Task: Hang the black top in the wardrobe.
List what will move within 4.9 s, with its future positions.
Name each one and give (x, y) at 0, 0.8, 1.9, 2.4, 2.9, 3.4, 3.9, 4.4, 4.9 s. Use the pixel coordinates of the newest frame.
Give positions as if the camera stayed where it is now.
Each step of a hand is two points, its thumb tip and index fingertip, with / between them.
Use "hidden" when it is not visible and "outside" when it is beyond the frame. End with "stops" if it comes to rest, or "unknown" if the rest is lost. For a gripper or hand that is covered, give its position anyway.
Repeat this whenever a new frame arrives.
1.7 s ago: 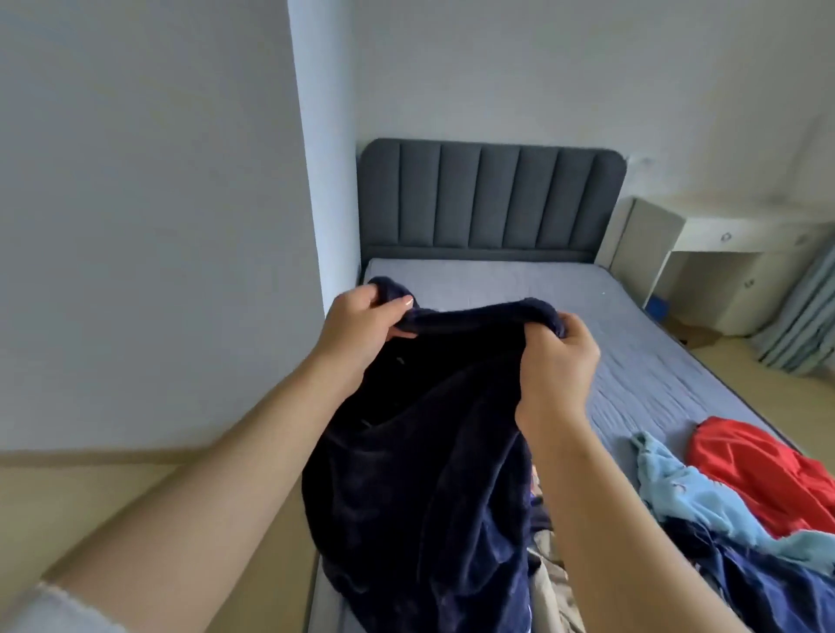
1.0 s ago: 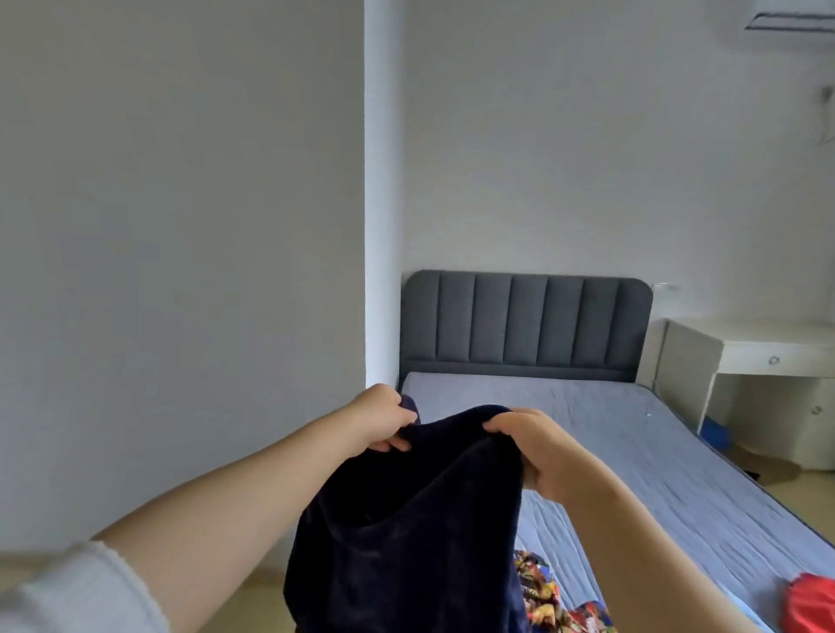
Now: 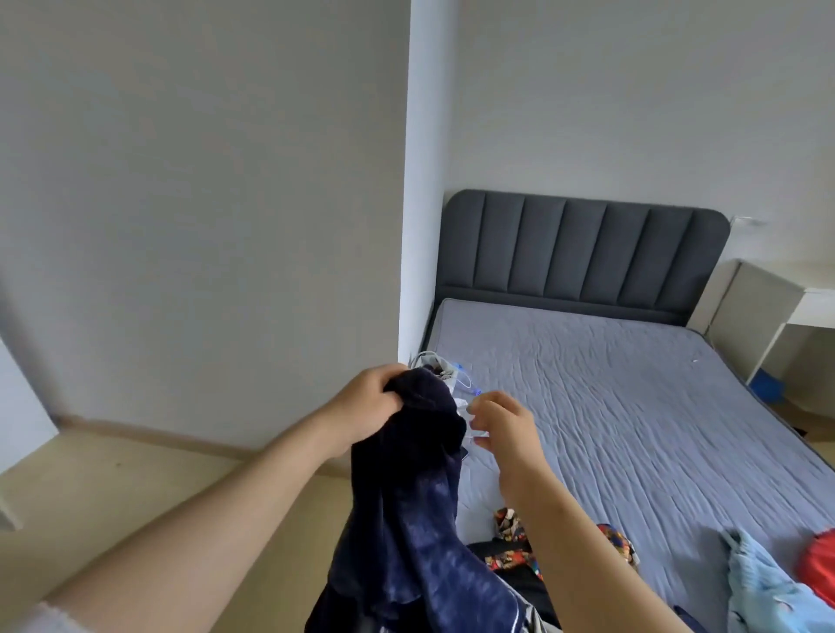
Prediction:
dark navy velvet top: (411, 516) outside outside outside outside outside outside outside outside
left hand: (397, 397)/(427, 388) outside outside outside outside outside outside outside outside
right hand: (476, 420)/(466, 413) (22, 390)/(5, 403) outside outside outside outside outside outside outside

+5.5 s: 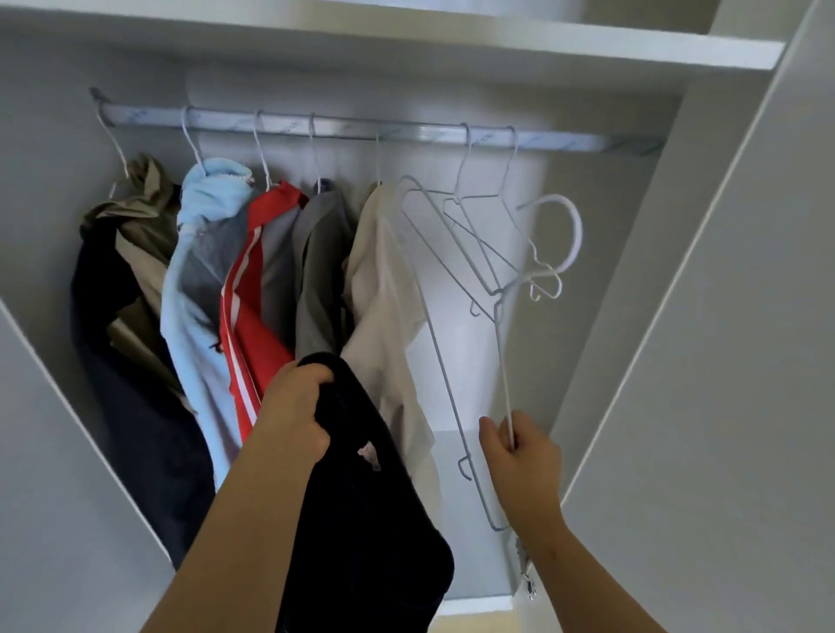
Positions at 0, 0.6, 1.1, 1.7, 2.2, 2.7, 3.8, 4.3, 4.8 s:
dark navy velvet top: (365, 516) outside outside outside outside outside outside outside outside
white wire hanger: (476, 352) outside outside outside outside (567, 537) (488, 496) (439, 500) (455, 478)
left hand: (334, 374)/(337, 367) (362, 536)/(369, 530) (317, 496)/(330, 506) (457, 575)/(457, 544) outside/(463, 590) (512, 531)/(473, 498) (406, 497)/(371, 507) (369, 534)/(315, 549) (393, 521)/(350, 527)
right hand: (487, 421)/(516, 452) (624, 569)/outside (609, 611)/outside (519, 608)/outside (534, 572)/outside (516, 619)/outside (593, 615)/(580, 585) (656, 538)/(630, 516) (574, 545)/(549, 525)

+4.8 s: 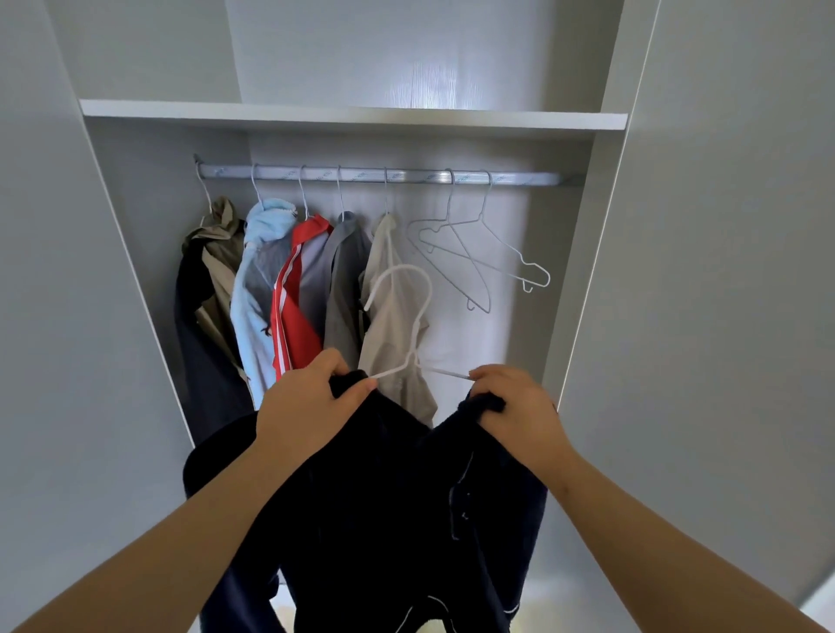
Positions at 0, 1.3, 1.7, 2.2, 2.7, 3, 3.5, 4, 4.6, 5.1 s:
dark navy velvet top: (385, 509) (387, 501) (395, 517) (414, 531) (418, 522) (441, 536) (503, 554) (498, 486) (467, 378) (461, 360)
white wire hanger: (412, 372) (401, 356) (419, 352) (422, 357) (470, 377) (486, 395) (502, 413) (476, 328) (423, 223) (406, 212)
left hand: (369, 375)/(347, 381) (353, 353)/(351, 361) (373, 347)/(372, 350) (359, 363)/(337, 387) (409, 376)/(379, 393) (430, 402)/(416, 407) (414, 388)/(415, 391) (412, 314)/(412, 316) (395, 241)/(392, 231) (383, 247)/(385, 233)
right hand: (484, 411)/(468, 398) (531, 393)/(524, 375) (493, 377)/(513, 393) (490, 362)/(517, 393) (462, 384)/(486, 399) (481, 372)/(509, 413) (501, 416)/(497, 426) (478, 341)/(468, 337) (429, 234)/(422, 230) (413, 218)/(405, 213)

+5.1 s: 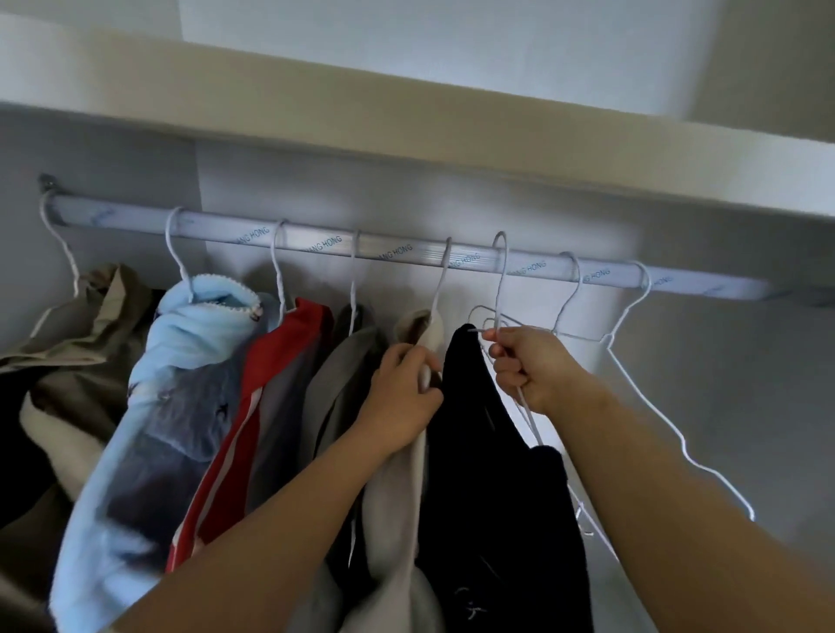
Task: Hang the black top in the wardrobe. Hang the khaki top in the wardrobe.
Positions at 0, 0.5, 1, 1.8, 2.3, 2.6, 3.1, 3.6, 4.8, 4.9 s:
dark navy velvet top: (502, 509) (496, 529) (486, 531) (463, 564) (471, 546) (460, 561) (460, 561) hidden hidden hidden
white wire hanger: (500, 346) (529, 364) (498, 362) (505, 405) (526, 439) (526, 439) hidden hidden hidden hidden
left hand: (432, 396)/(444, 376) (420, 411)/(438, 369) (429, 425)/(440, 362) (416, 516)/(441, 449) outside outside unknown
right hand: (495, 342)/(486, 338) (526, 350)/(516, 352) (492, 395)/(490, 394) (475, 459)/(477, 442) outside outside unknown

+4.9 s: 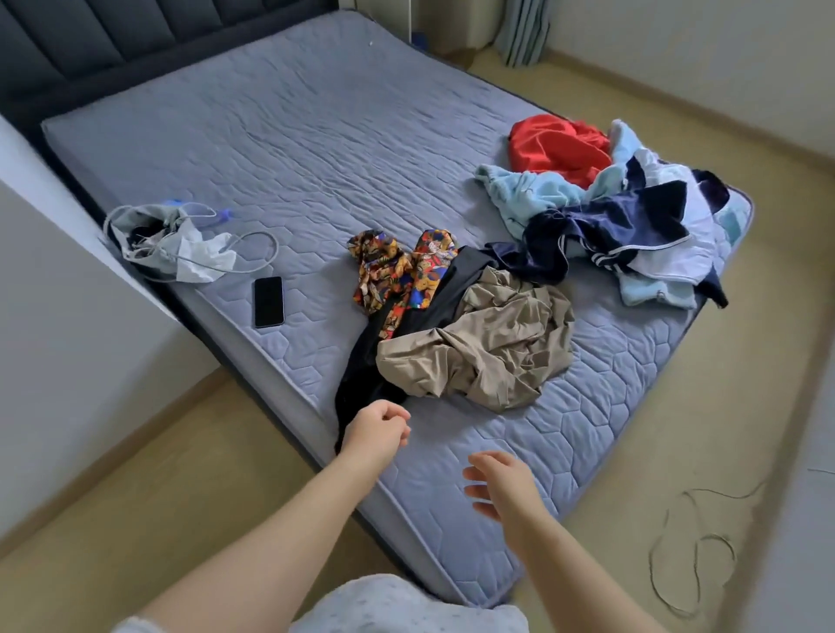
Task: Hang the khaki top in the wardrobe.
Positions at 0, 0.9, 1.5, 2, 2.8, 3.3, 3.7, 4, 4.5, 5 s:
khaki top: (485, 342) (488, 339) (511, 347) (492, 379) (405, 461) (447, 442) (491, 430) (503, 441) (556, 467) (536, 455)
left hand: (392, 422)/(409, 419) (486, 377)/(487, 378) (474, 374)/(483, 386) (424, 441)/(441, 437) (322, 484)/(336, 486) (386, 458)/(385, 446) (482, 414)/(485, 396) (494, 431)/(511, 415) (524, 418)/(528, 428) (475, 426)/(482, 415)
right hand: (471, 460)/(466, 465) (547, 414)/(544, 414) (529, 401)/(518, 392) (501, 427)/(497, 428) (424, 507)/(407, 500) (528, 450)/(525, 443) (525, 410)/(512, 408) (528, 405)/(520, 405) (569, 440)/(561, 462) (577, 429)/(573, 426)

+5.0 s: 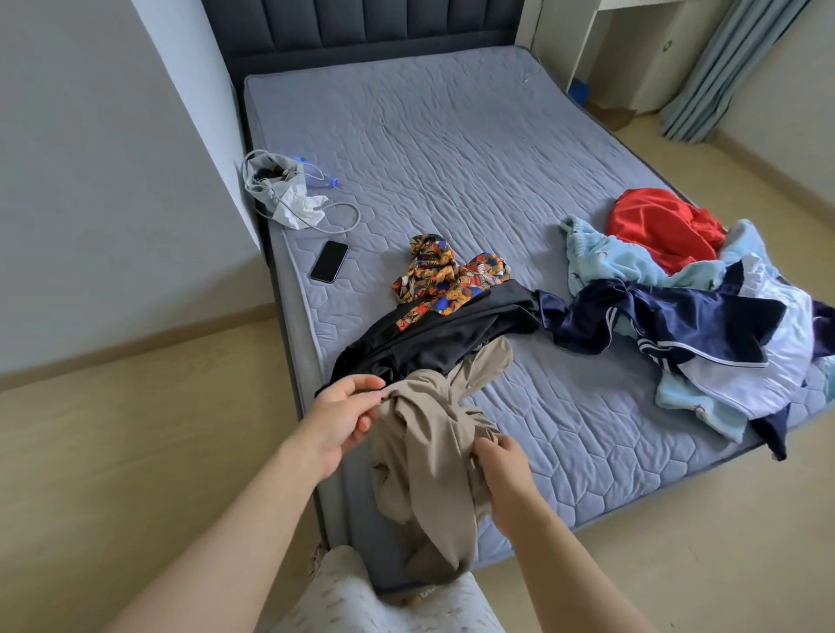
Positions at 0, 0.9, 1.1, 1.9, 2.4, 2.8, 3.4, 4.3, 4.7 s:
khaki top: (433, 457) (435, 386) (418, 389) (429, 419) (434, 386) (399, 381) (403, 379) (409, 374) (389, 333)
left hand: (380, 395)/(385, 386) (393, 361)/(396, 347) (384, 329)/(404, 330) (377, 362)/(374, 342) (382, 347)/(400, 337) (343, 266)/(356, 264) (398, 267)/(378, 238) (279, 282)/(264, 249) (333, 108)/(357, 71)
right hand: (478, 451)/(474, 447) (457, 327)/(455, 309) (433, 373)/(465, 331) (491, 329)/(458, 325) (512, 324)/(499, 321) (480, 331)/(483, 334) (436, 342)/(427, 349) (489, 314)/(477, 298) (381, 341)/(416, 274)

